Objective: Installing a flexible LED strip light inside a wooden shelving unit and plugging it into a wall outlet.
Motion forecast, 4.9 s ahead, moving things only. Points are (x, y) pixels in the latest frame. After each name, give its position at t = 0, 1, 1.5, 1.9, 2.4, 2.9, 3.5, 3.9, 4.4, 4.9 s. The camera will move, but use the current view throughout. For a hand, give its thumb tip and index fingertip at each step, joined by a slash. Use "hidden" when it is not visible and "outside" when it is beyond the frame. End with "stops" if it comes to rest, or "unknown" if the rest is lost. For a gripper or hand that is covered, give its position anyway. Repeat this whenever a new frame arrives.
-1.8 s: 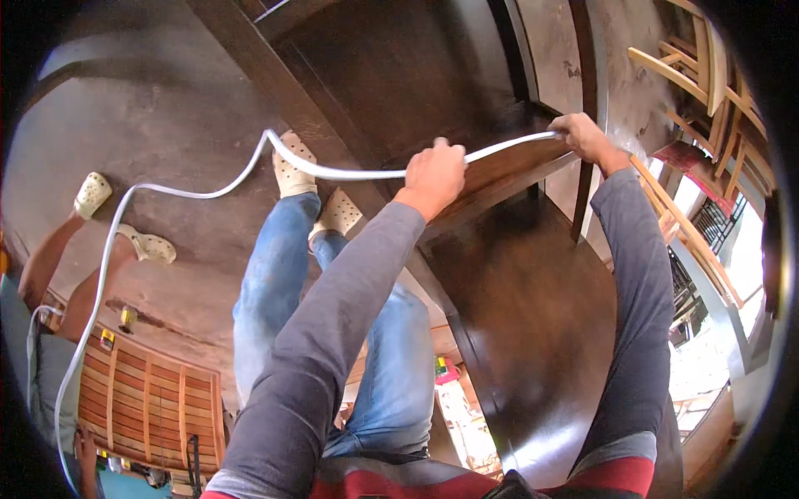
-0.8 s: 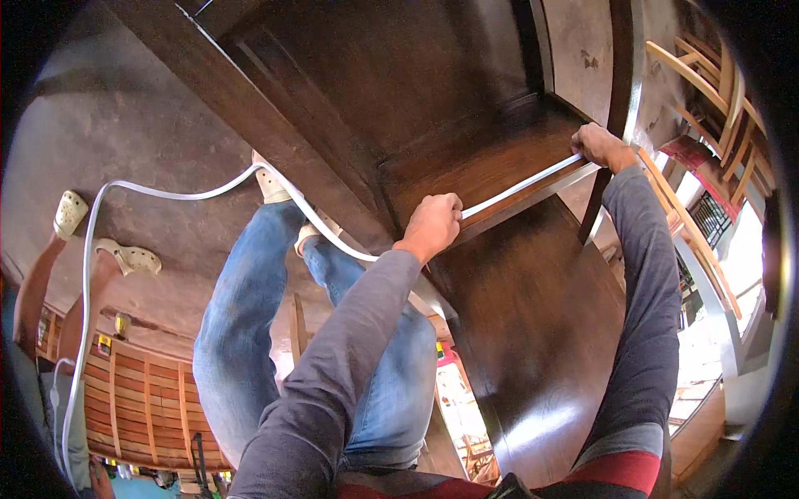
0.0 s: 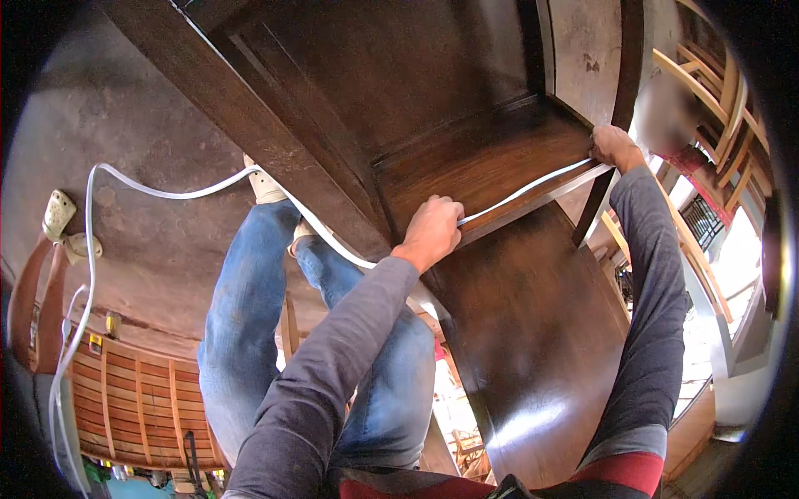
white flexible LED strip with plug: (253, 168) (212, 204) (215, 201) (216, 202) (222, 199) (229, 200) stops
left hand: (448, 222)/(456, 218) (447, 208)/(455, 204) (450, 210)/(461, 205) (461, 211)/(462, 207) (482, 213)/(469, 199) (490, 207)/(477, 197) (513, 199)/(497, 185) (532, 189)/(521, 177) (532, 194)/(524, 171) (440, 216)/(436, 213)
right hand: (595, 144)/(597, 141) (599, 133)/(596, 133) (597, 134)/(601, 139) (588, 134)/(591, 136) (588, 131)/(596, 144) (596, 139)/(597, 138) (599, 129)/(601, 132) (593, 140)/(600, 152) (577, 156)/(579, 154) (587, 142)/(590, 149)

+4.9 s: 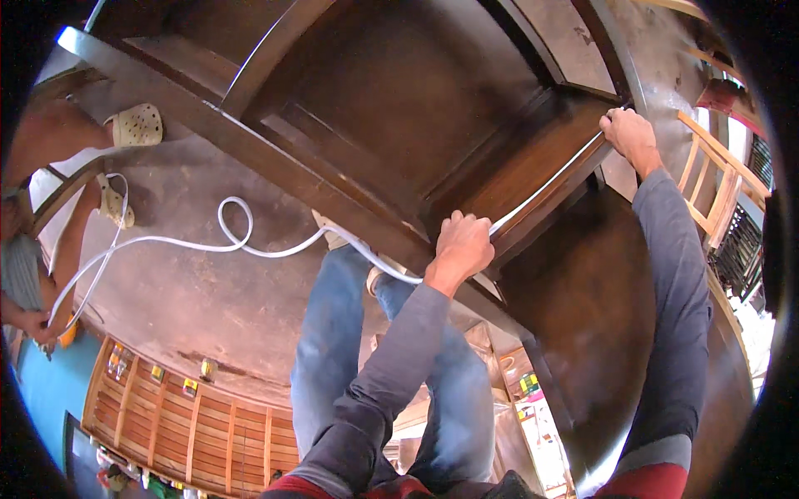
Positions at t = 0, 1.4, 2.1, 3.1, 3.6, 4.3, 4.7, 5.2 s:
white flexible LED strip with plug: (300, 247) (284, 247) (280, 248) (285, 244) (296, 266) (403, 338) (374, 327) (302, 350)
left hand: (487, 234)/(484, 232) (463, 330)/(465, 300) (461, 327)/(460, 306) (452, 302)/(451, 282) (421, 250)/(414, 241) (435, 292)/(432, 276) (384, 317)/(378, 275) (289, 361)/(278, 339)
right hand: (608, 115)/(616, 122) (443, 218)/(440, 215) (438, 210)/(439, 210) (406, 190)/(403, 178) (395, 349)/(399, 339) (349, 292)/(357, 280) (324, 242)/(324, 238) (314, 253)/(323, 238)

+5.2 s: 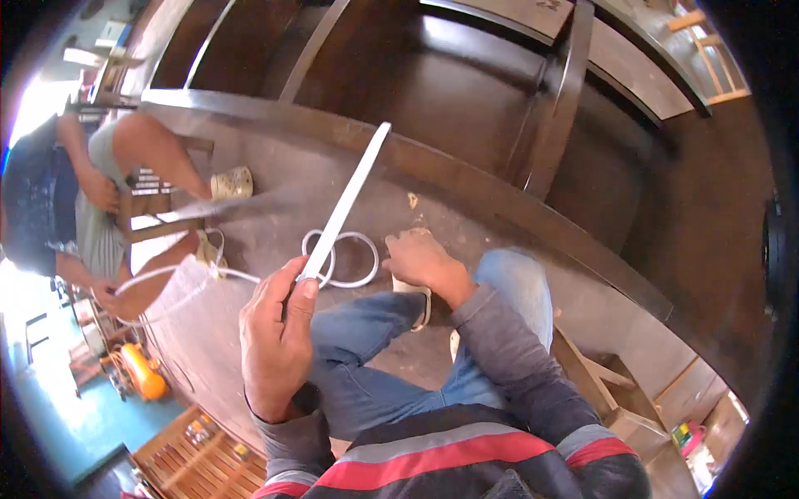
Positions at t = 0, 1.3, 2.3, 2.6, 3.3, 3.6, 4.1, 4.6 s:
white flexible LED strip with plug: (327, 279) (270, 274) (268, 335) (265, 338) (282, 272) (336, 279) (328, 266) (325, 290)
left hand: (303, 279)/(301, 260) (307, 294)/(306, 281) (390, 245)/(377, 249) (393, 245)/(383, 245) (375, 299)/(370, 297) (389, 313)/(381, 309) (401, 295)/(393, 283) (300, 179)/(304, 151)
right hand: (389, 262)/(398, 249) (466, 197)/(472, 198) (400, 224)/(407, 210) (413, 221)/(418, 205) (417, 222)/(396, 197) (453, 206)/(433, 179) (459, 207)/(425, 208) (395, 243)/(380, 247)

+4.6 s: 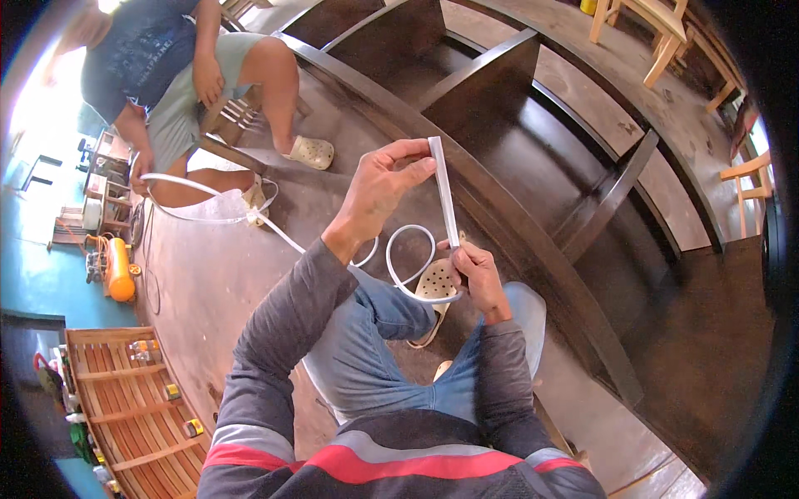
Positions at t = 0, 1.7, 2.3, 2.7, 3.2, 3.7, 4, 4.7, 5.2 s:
white flexible LED strip with plug: (391, 256) (312, 223) (342, 195) (336, 200) stops
left hand: (434, 160)/(439, 146) (473, 237)/(485, 235) (464, 242)/(481, 241) (471, 211)/(485, 204) (423, 149)/(434, 145) (433, 159)/(451, 149) (439, 166)/(450, 155) (436, 172)/(455, 149) (436, 197)/(453, 148)
right hand: (456, 249)/(440, 249) (488, 236)/(477, 226) (487, 235)/(478, 224) (483, 237)/(472, 228) (462, 262)/(443, 259) (475, 254)/(456, 259) (472, 255)/(456, 261) (505, 246)/(491, 243) (505, 246)/(490, 245)

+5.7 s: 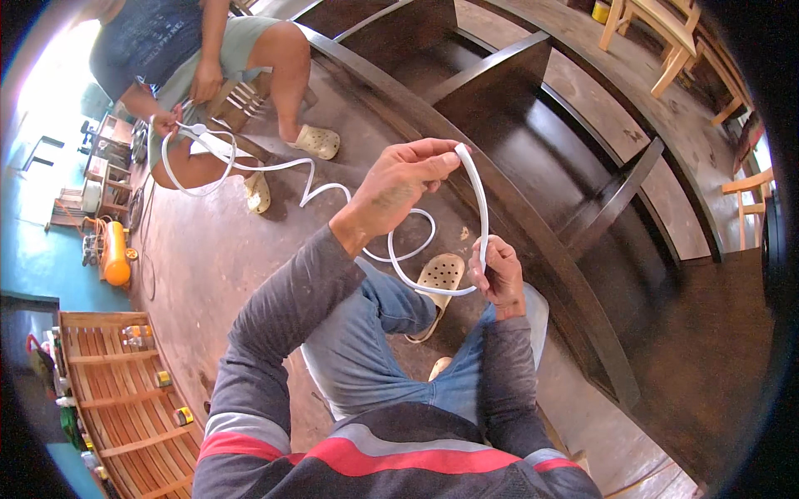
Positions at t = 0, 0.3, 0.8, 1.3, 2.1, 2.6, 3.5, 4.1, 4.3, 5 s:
white flexible LED strip with plug: (337, 186) (340, 187) (328, 196) (323, 197) (326, 197) (325, 196) (320, 195) (311, 201) (312, 200) (319, 200)
left hand: (451, 158)/(465, 150) (460, 168)/(474, 161) (476, 163)/(485, 169) (478, 167)/(480, 164) (478, 171)/(473, 168) (471, 169)/(472, 166) (480, 204)/(480, 190) (501, 226)/(487, 211) (499, 219)/(499, 213) (485, 215)/(484, 202)

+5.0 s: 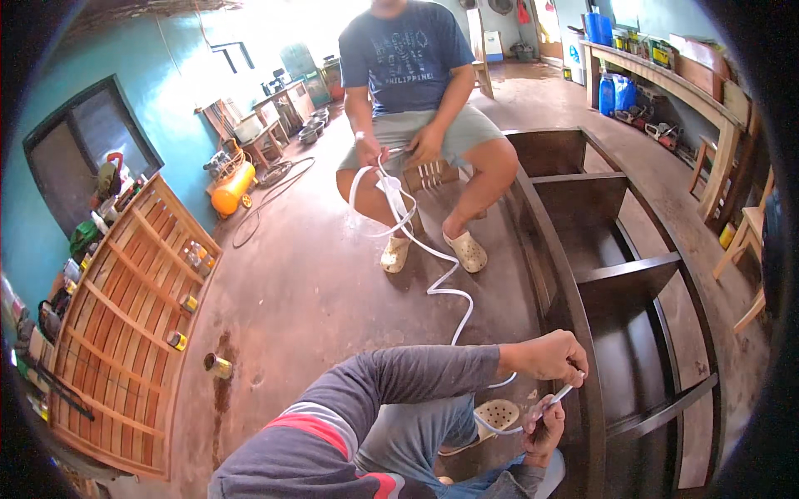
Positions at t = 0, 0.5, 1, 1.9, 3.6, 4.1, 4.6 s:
white flexible LED strip with plug: (469, 299) (442, 303) (465, 297) (167, 71) hidden hidden (261, 112)
left hand: (578, 380)/(581, 371) (395, 197)/(388, 184) (389, 161)/(386, 158) (70, 163)/(79, 160) unknown
right hand: (551, 403)/(546, 398) (552, 391)/(545, 388) (560, 384)/(552, 384) (351, 137)/(340, 197) unknown

